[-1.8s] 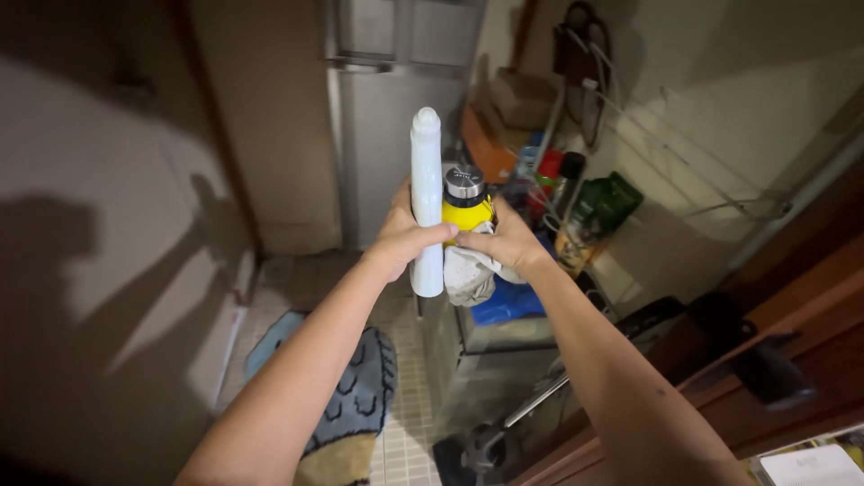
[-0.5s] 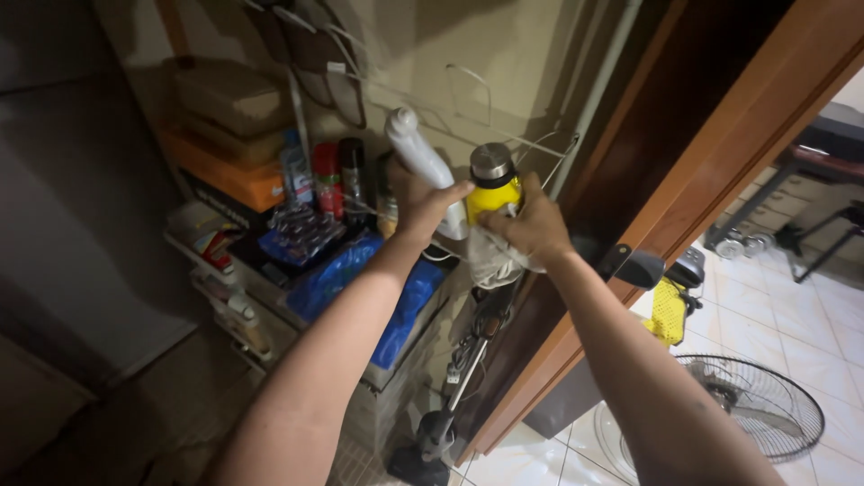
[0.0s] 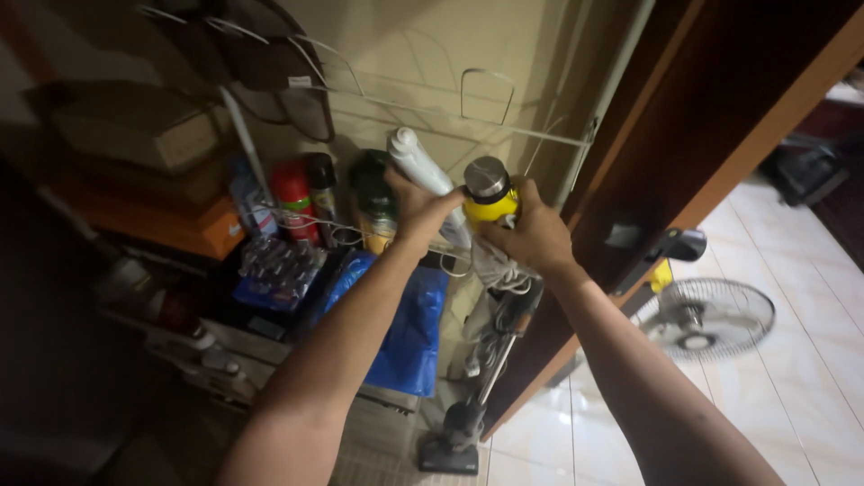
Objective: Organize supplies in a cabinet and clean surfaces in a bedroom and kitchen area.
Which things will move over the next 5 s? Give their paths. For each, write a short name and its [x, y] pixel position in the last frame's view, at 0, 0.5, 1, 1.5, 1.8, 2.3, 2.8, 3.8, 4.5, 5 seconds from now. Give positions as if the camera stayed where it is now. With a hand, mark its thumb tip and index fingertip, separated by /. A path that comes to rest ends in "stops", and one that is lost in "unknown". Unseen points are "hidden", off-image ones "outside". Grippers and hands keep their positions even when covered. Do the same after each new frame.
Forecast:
white plastic bottle: [429, 186] [464, 195] [459, 197] [483, 207] [478, 241] [472, 244] [449, 202] hidden hidden hidden
yellow flask with steel cap: [491, 200] [518, 204] [521, 224] [533, 237] [540, 244] [543, 232] [548, 229] [786, 460] outside outside
gray cleaning cloth: [499, 263] [520, 272] [524, 289] [525, 307] [528, 312] [532, 301] [532, 300] outside outside outside
left hand: [465, 188]/[400, 158] [502, 209]/[449, 165] [494, 212]/[432, 163] [508, 225]/[469, 162] [491, 217]/[467, 188] [479, 213]/[473, 189] [512, 195]/[500, 209] [834, 482]/[852, 444] outside unknown
right hand: [479, 232]/[513, 182] [501, 234]/[539, 194] [509, 250]/[548, 203] [518, 263]/[565, 212] [523, 267]/[574, 216] [521, 260]/[574, 210] [533, 257]/[563, 216] [759, 479]/[805, 453] outside outside

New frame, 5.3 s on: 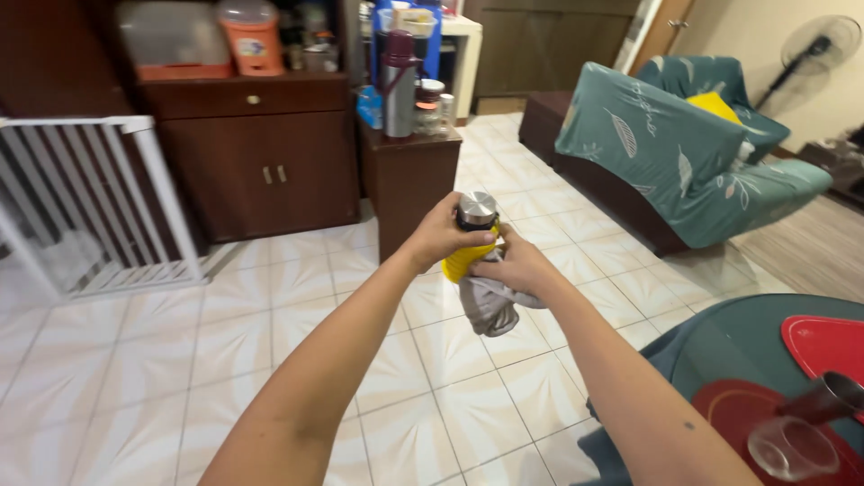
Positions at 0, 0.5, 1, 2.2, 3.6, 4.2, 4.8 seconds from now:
yellow flask with steel cap: [470, 243] [510, 230] [504, 198] [468, 132] [418, 114] [419, 110] [412, 110]
gray cleaning cloth: [491, 301] [524, 285] [517, 251] [485, 173] [451, 121] [445, 123] [443, 113]
left hand: [492, 239]/[479, 208] [532, 229]/[522, 203] [522, 197]/[513, 173] [482, 129]/[471, 113] [429, 116]/[422, 97] [432, 105]/[424, 95] [426, 109]/[419, 103]
right hand: [473, 272]/[494, 227] [506, 252]/[528, 215] [499, 219]/[517, 187] [469, 150]/[476, 125] [422, 88]/[433, 103] [420, 93]/[432, 98] [423, 96]/[410, 85]

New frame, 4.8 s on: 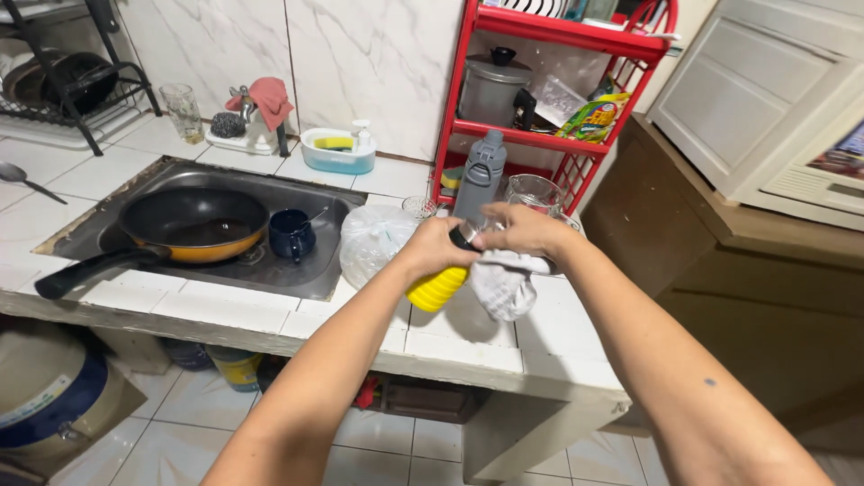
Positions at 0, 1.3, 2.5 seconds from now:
yellow flask with steel cap: [444, 271] [425, 280] [450, 204]
gray cleaning cloth: [505, 283] [469, 269] [180, 255]
left hand: [479, 261]/[474, 243] [434, 261]/[407, 232] [167, 221]/[122, 262]
right hand: [476, 248]/[468, 210] [444, 242]/[447, 242] [190, 194]/[184, 225]

